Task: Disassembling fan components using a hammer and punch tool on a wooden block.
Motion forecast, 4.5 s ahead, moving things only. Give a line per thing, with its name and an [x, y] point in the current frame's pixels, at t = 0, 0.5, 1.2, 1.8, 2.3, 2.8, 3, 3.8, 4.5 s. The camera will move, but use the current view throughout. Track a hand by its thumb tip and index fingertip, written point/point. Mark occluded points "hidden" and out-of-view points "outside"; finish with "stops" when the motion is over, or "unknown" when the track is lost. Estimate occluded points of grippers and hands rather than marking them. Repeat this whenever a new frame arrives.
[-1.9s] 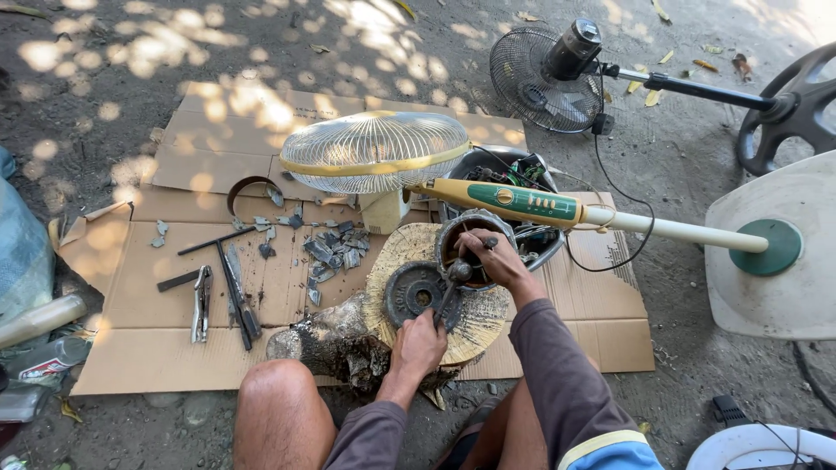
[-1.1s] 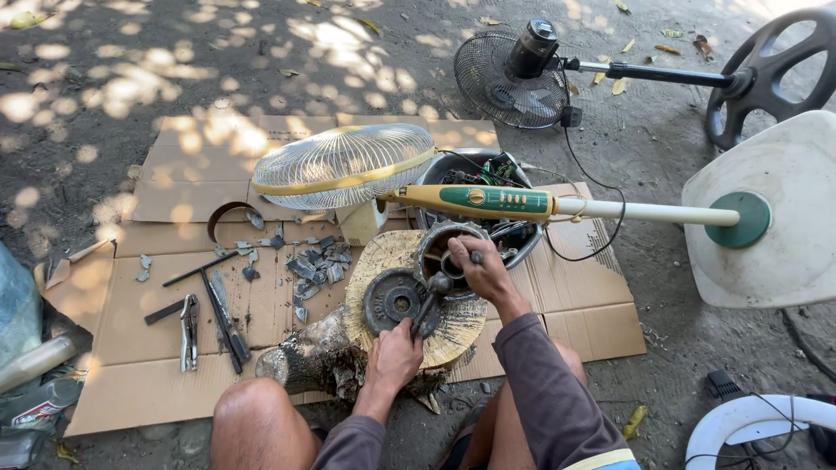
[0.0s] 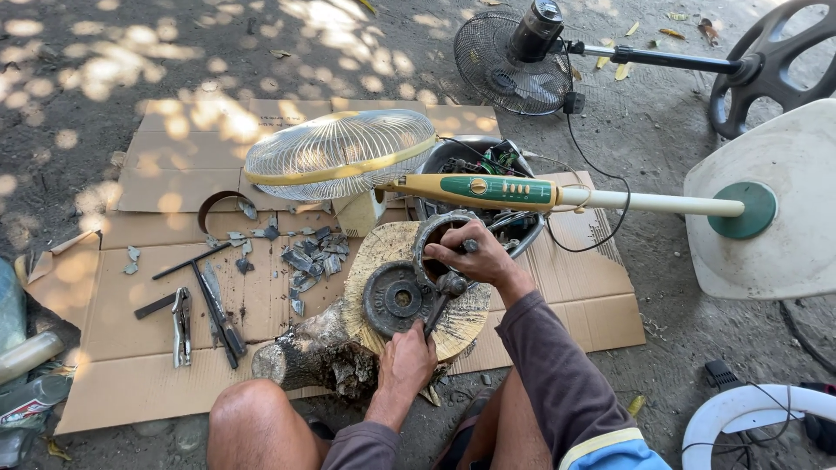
ball-peen hammer: [441, 303] [438, 302] [414, 301] [433, 310] [426, 286] [430, 294] [437, 296] [418, 292] [397, 283]
steel punch: [466, 247] [465, 249] [459, 254] hidden hidden [462, 245] hidden hidden [435, 241]
left hand: [426, 343]/[420, 331] [422, 342]/[418, 330] [410, 335]/[412, 338] [445, 336]/[440, 335] [434, 325]/[430, 330] [437, 327]/[432, 327] [441, 331]/[437, 329] [427, 328]/[424, 327] [413, 329]/[403, 321]
right hand: [426, 256]/[436, 263] [427, 254]/[446, 262] [440, 238]/[432, 249] [433, 238]/[434, 231] [427, 240]/[428, 235] [434, 228]/[421, 240] [436, 228]/[420, 245] [417, 233]/[410, 241] [429, 234]/[420, 247]

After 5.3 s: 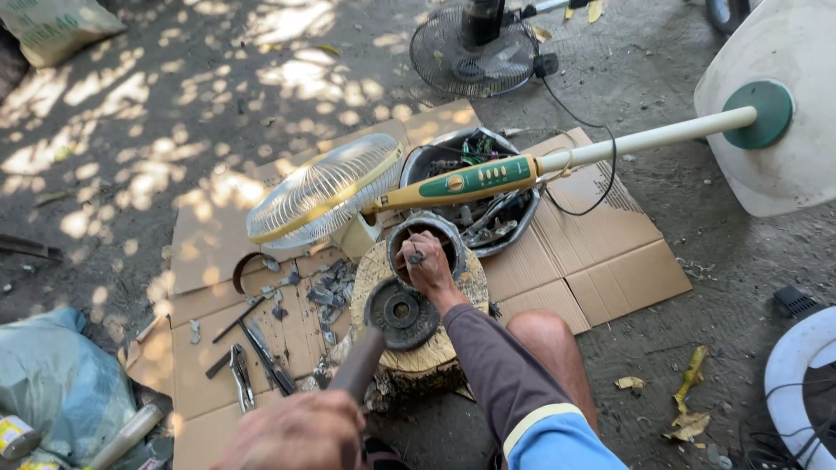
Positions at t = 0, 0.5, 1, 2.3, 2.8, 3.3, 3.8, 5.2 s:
ball-peen hammer: [353, 372] [391, 314] [339, 356] [348, 372] [374, 327] [382, 335] [396, 335] [400, 336]
steel punch: [417, 258] [417, 258] [417, 258] [422, 261] [434, 263] [527, 246] hidden hidden
round metal motor housing: [425, 252] [426, 253] [425, 249] [430, 249] [432, 249] [462, 241] [499, 273] [459, 280]
left hand: [346, 390]/[319, 441] [406, 346]/[409, 348] [376, 375]/[385, 371] [354, 445]/[348, 433] [386, 353]/[390, 356] [395, 362]/[402, 372] [409, 362]/[412, 363] [410, 365]/[407, 362]
right hand: [403, 246]/[399, 264] [397, 255]/[398, 261] [403, 242]/[398, 259] [409, 241]/[400, 255] [417, 241]/[406, 248] [509, 227]/[507, 227] [511, 210]/[508, 214] [520, 214]/[514, 226]

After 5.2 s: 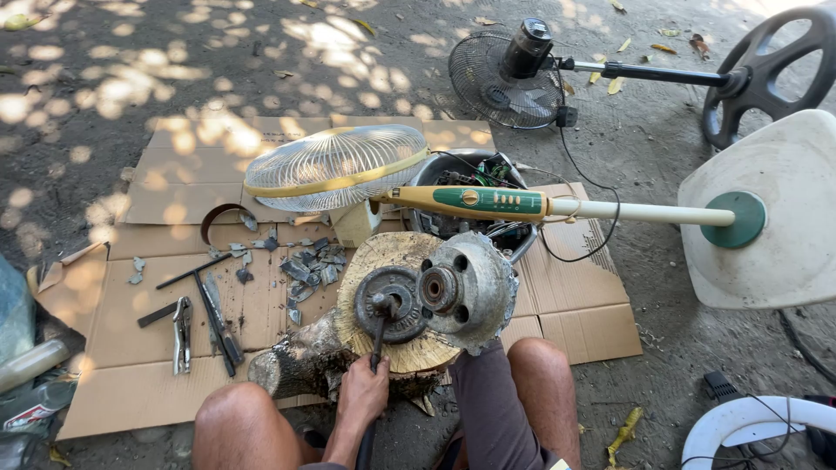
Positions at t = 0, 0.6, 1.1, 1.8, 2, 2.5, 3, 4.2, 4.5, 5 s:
ball-peen hammer: [380, 329] [389, 328] [397, 329] [396, 323] [396, 328] stops
steel punch: hidden [468, 270] [454, 267] [487, 265] [501, 265] [481, 265] [475, 272] [486, 265] [484, 266] [479, 264]
round metal motor housing: [465, 290] [446, 266] [443, 271] [458, 273] [464, 274] [457, 268] stops
left hand: [385, 361]/[379, 357] [391, 361]/[393, 372] [393, 365]/[393, 367] stops
right hand: [539, 244]/[534, 253] [458, 245]/[440, 265] [434, 259]/[429, 271] [468, 253]/[449, 266] [479, 251]/[459, 259] [462, 255]/[458, 266] [451, 263]/[455, 267] [475, 248]/[450, 246] [478, 252]/[444, 249] [473, 252]/[438, 251]

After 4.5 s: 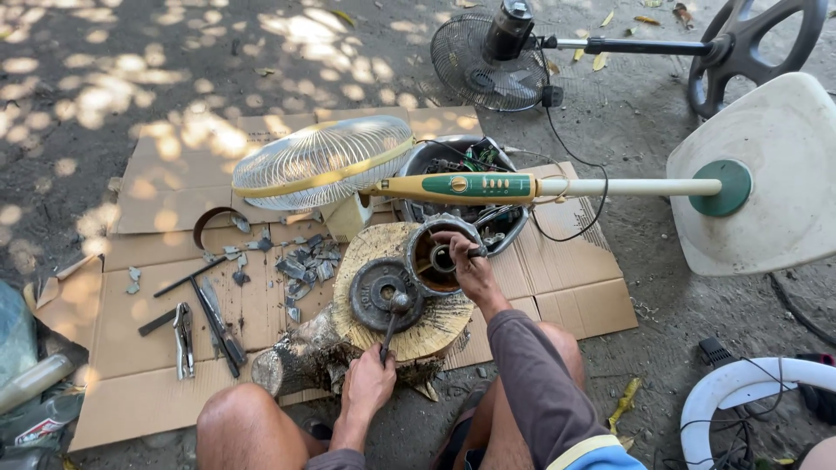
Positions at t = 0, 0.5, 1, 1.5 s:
ball-peen hammer: [392, 324] [391, 324] [388, 329] [410, 313]
steel punch: [473, 253] [468, 252] [464, 257] [441, 262]
left hand: [388, 358]/[389, 360] [384, 359]/[387, 359] [381, 360]/[381, 358] [418, 348]/[413, 353]
right hand: [466, 240]/[433, 239] [460, 240]/[427, 241] [452, 243]/[423, 245] [423, 247]/[415, 254]

